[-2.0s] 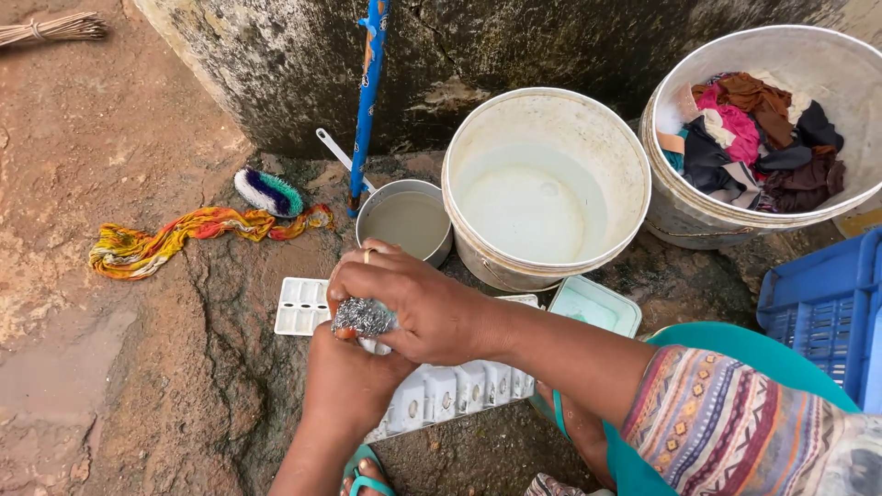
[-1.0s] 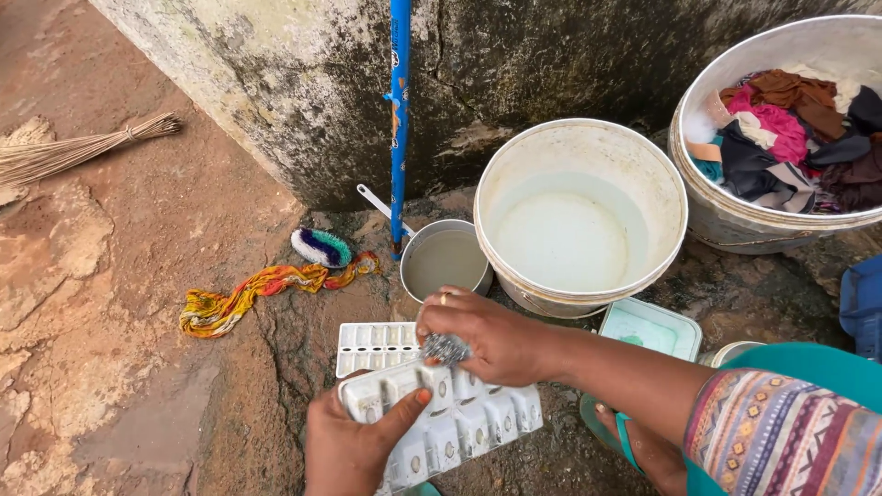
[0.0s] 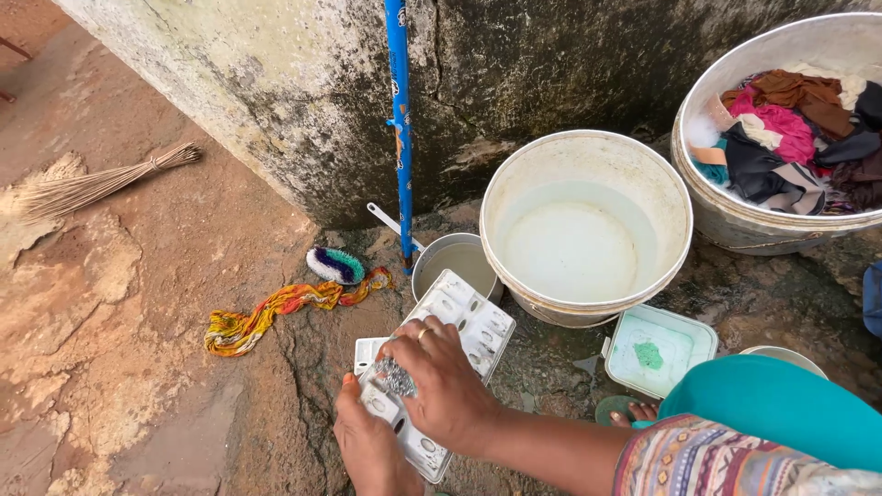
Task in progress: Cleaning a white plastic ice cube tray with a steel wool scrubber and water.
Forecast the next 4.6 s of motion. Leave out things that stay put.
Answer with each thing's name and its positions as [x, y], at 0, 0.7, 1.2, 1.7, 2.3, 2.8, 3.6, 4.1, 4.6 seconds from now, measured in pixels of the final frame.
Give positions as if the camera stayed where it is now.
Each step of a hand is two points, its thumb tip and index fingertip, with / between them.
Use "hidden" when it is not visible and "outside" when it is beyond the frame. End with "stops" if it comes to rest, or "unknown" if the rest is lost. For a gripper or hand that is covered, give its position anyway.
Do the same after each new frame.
white plastic ice cube tray: [438, 369] [464, 377] [440, 373] [364, 352] [336, 352] [360, 348] [548, 407] [475, 416] [456, 408]
steel wool scrubber with green soap piece: [394, 375] [393, 337] [396, 317] [386, 405] [398, 372] [413, 382] [448, 284] [475, 228] [472, 269]
left hand: [344, 385]/[368, 365] [366, 371]/[405, 359] [338, 367]/[386, 355] [313, 369]/[326, 358] [325, 368]/[311, 353] [306, 359]/[323, 343] [443, 378]/[365, 322] [490, 465]/[490, 452] unknown
right hand: [405, 391]/[389, 351] [388, 354]/[386, 325] [392, 333]/[385, 299] [389, 426]/[371, 387] [389, 390]/[384, 362] [423, 396]/[384, 381] [434, 295]/[440, 259] [454, 222]/[452, 218] [450, 257]/[455, 250]

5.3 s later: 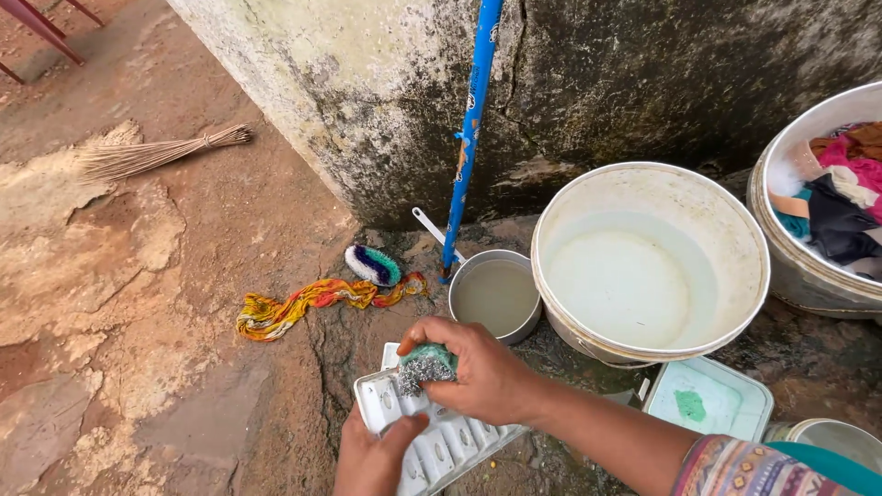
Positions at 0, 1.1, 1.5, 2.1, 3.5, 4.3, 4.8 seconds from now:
white plastic ice cube tray: [438, 420] [448, 410] [431, 399] [459, 378] [458, 412] [462, 376] [455, 391]
steel wool scrubber with green soap piece: [426, 371] [409, 412] [433, 395] [416, 389] [445, 376] [415, 404] [430, 383]
left hand: [415, 419]/[406, 386] [434, 422]/[421, 403] [421, 401]/[410, 383] [442, 399]/[431, 380] [458, 404]/[443, 386] [446, 404]/[432, 392] [440, 397]/[427, 384]
right hand: [428, 387]/[405, 356] [435, 399]/[409, 390] [438, 400]/[428, 374] [428, 397]/[418, 363] [449, 393]/[437, 372] [430, 406]/[427, 391] [447, 377]/[438, 367]

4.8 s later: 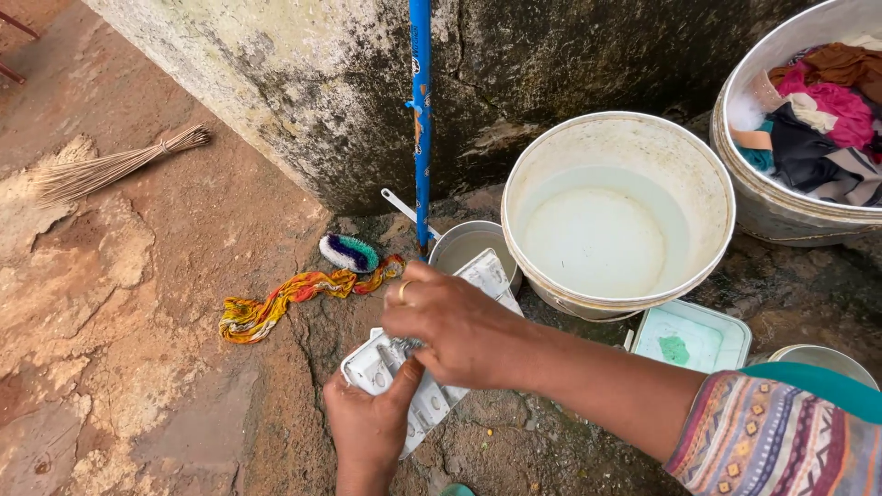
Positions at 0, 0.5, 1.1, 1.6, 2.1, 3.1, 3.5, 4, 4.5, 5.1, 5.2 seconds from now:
white plastic ice cube tray: [434, 351] [416, 345] [421, 347] [406, 361] [416, 357] [422, 357] [409, 365] [419, 333] [430, 339] [428, 355] [430, 353]
steel wool scrubber with green soap piece: [407, 344] [437, 290] [473, 226] [419, 299] [446, 260] [462, 274] [465, 269] [419, 302] [414, 303] [420, 321] [415, 325]
left hand: [419, 357]/[406, 348] [417, 364]/[402, 350] [398, 354]/[387, 342] [404, 359]/[388, 343] [405, 356]/[390, 343] [404, 363]/[387, 348] [387, 367]/[372, 354] [308, 357]/[376, 325] [351, 354]/[369, 336] [351, 344]/[379, 340] [359, 346]/[386, 343]
right hand: [423, 337]/[413, 328] [431, 319]/[425, 317] [474, 241]/[460, 221] [434, 299]/[413, 286] [453, 284]/[431, 263] [474, 276]/[449, 282] [473, 271]/[444, 277] [402, 319]/[410, 275] [401, 329]/[397, 316] [416, 348]/[400, 322] [425, 355]/[411, 335]

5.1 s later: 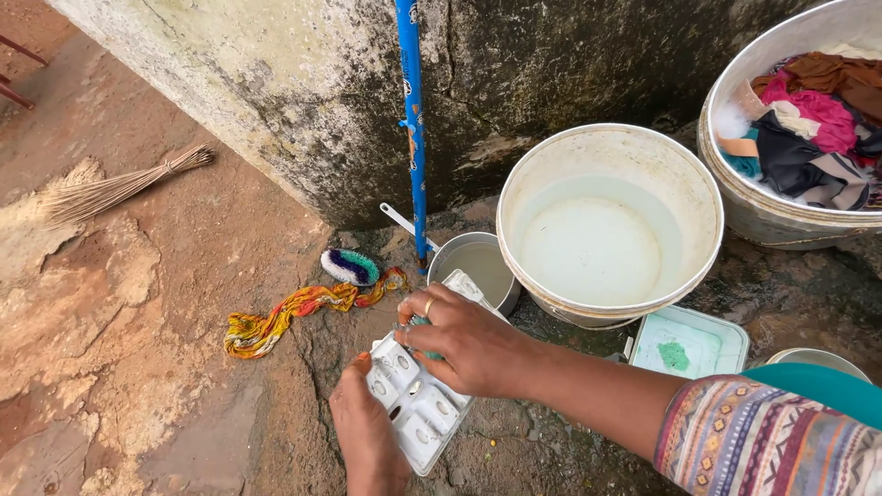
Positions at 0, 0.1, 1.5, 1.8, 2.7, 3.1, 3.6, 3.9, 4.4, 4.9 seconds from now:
white plastic ice cube tray: [430, 372] [431, 370] [442, 365] [417, 356] [419, 339] [417, 346] [418, 342] [415, 353] [417, 349] [421, 348]
steel wool scrubber with green soap piece: [420, 339] [415, 342] [437, 326] [444, 352] [443, 318] [436, 347] [436, 317] [442, 311] [451, 300] [459, 290]
left hand: [353, 362]/[381, 358] [361, 364]/[388, 361] [362, 367]/[377, 357] [337, 371]/[357, 357] [335, 365]/[350, 353] [343, 362]/[360, 348] [351, 362]/[371, 355] [361, 367]/[377, 358] [385, 367]/[396, 356] [345, 370]/[361, 357]
right hand: [417, 366]/[401, 341] [426, 372]/[412, 353] [420, 323]/[422, 316] [433, 348]/[431, 337] [423, 334]/[421, 322] [431, 354]/[410, 326] [422, 311]/[419, 301] [423, 354]/[414, 333] [438, 345]/[440, 338] [435, 288]/[433, 284]

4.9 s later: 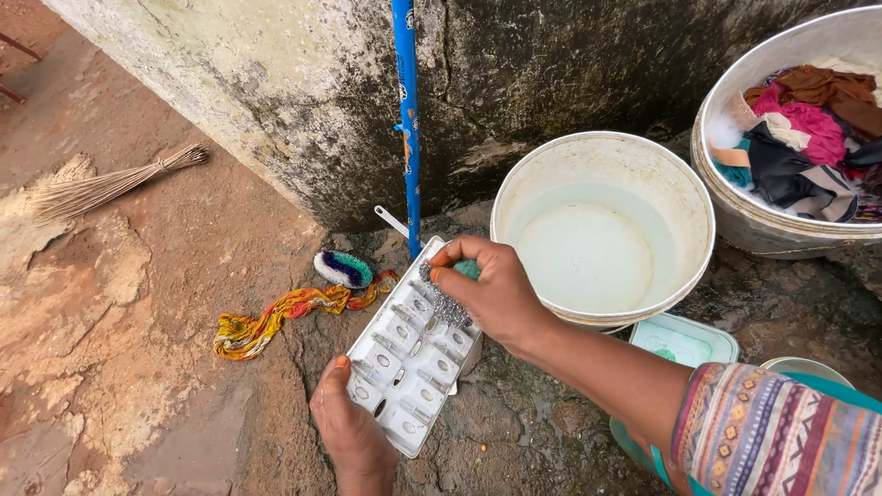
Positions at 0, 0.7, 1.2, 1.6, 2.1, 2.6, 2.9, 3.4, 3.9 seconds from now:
white plastic ice cube tray: [413, 347] [427, 359] [426, 374] [430, 369] [440, 359] [443, 365] [444, 363] [430, 372] [443, 369]
steel wool scrubber with green soap piece: [451, 289] [417, 349] [419, 356] [414, 346] [414, 357] [415, 374] [413, 373] [416, 363] [420, 351]
left hand: [336, 369]/[353, 356] [321, 358]/[375, 335] [349, 342]/[411, 355] [338, 344]/[406, 347] [320, 361]/[374, 339] [317, 365]/[380, 337] [320, 362]/[381, 339] [334, 363]/[401, 348] [323, 371]/[389, 339]
right hand: [426, 287]/[424, 283] [391, 341]/[384, 323] [405, 362]/[403, 346] [400, 353]/[395, 337] [396, 362]/[393, 345] [397, 380]/[392, 362] [397, 379]/[394, 364] [404, 389]/[398, 377] [397, 353]/[397, 344]

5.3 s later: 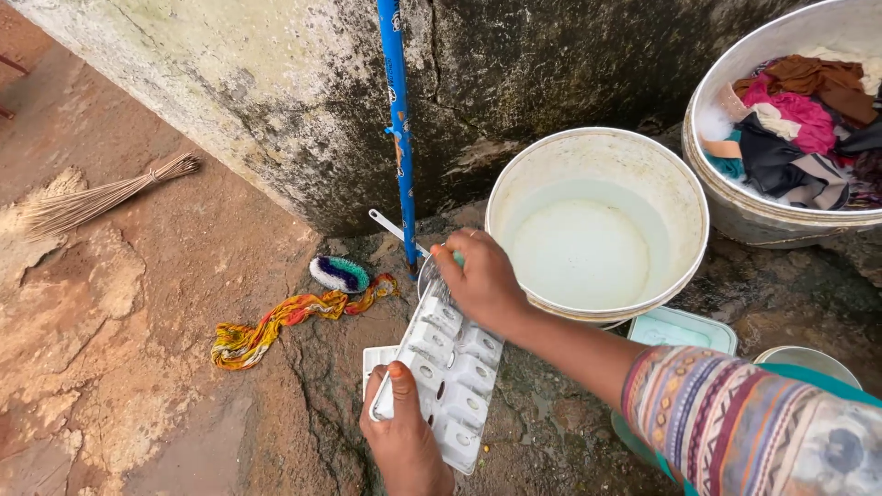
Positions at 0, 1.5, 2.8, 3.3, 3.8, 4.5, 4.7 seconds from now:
white plastic ice cube tray: [445, 369] [403, 388] [413, 392] [419, 400] [405, 408] [395, 417] [405, 419]
steel wool scrubber with green soap piece: [452, 260] [354, 429] [359, 408] [409, 310] [357, 375] [395, 334] [391, 352]
left hand: [387, 363]/[414, 361] [320, 410]/[359, 396] [356, 426]/[354, 423] [402, 426]/[386, 406] [371, 406]/[383, 397] [368, 411]/[372, 410] [347, 392]/[367, 406]
right hand: [418, 273]/[435, 285] [347, 395]/[365, 402] [352, 382]/[370, 390] [389, 309]/[401, 320] [357, 350]/[370, 358] [371, 328]/[397, 345] [371, 348]/[393, 357]

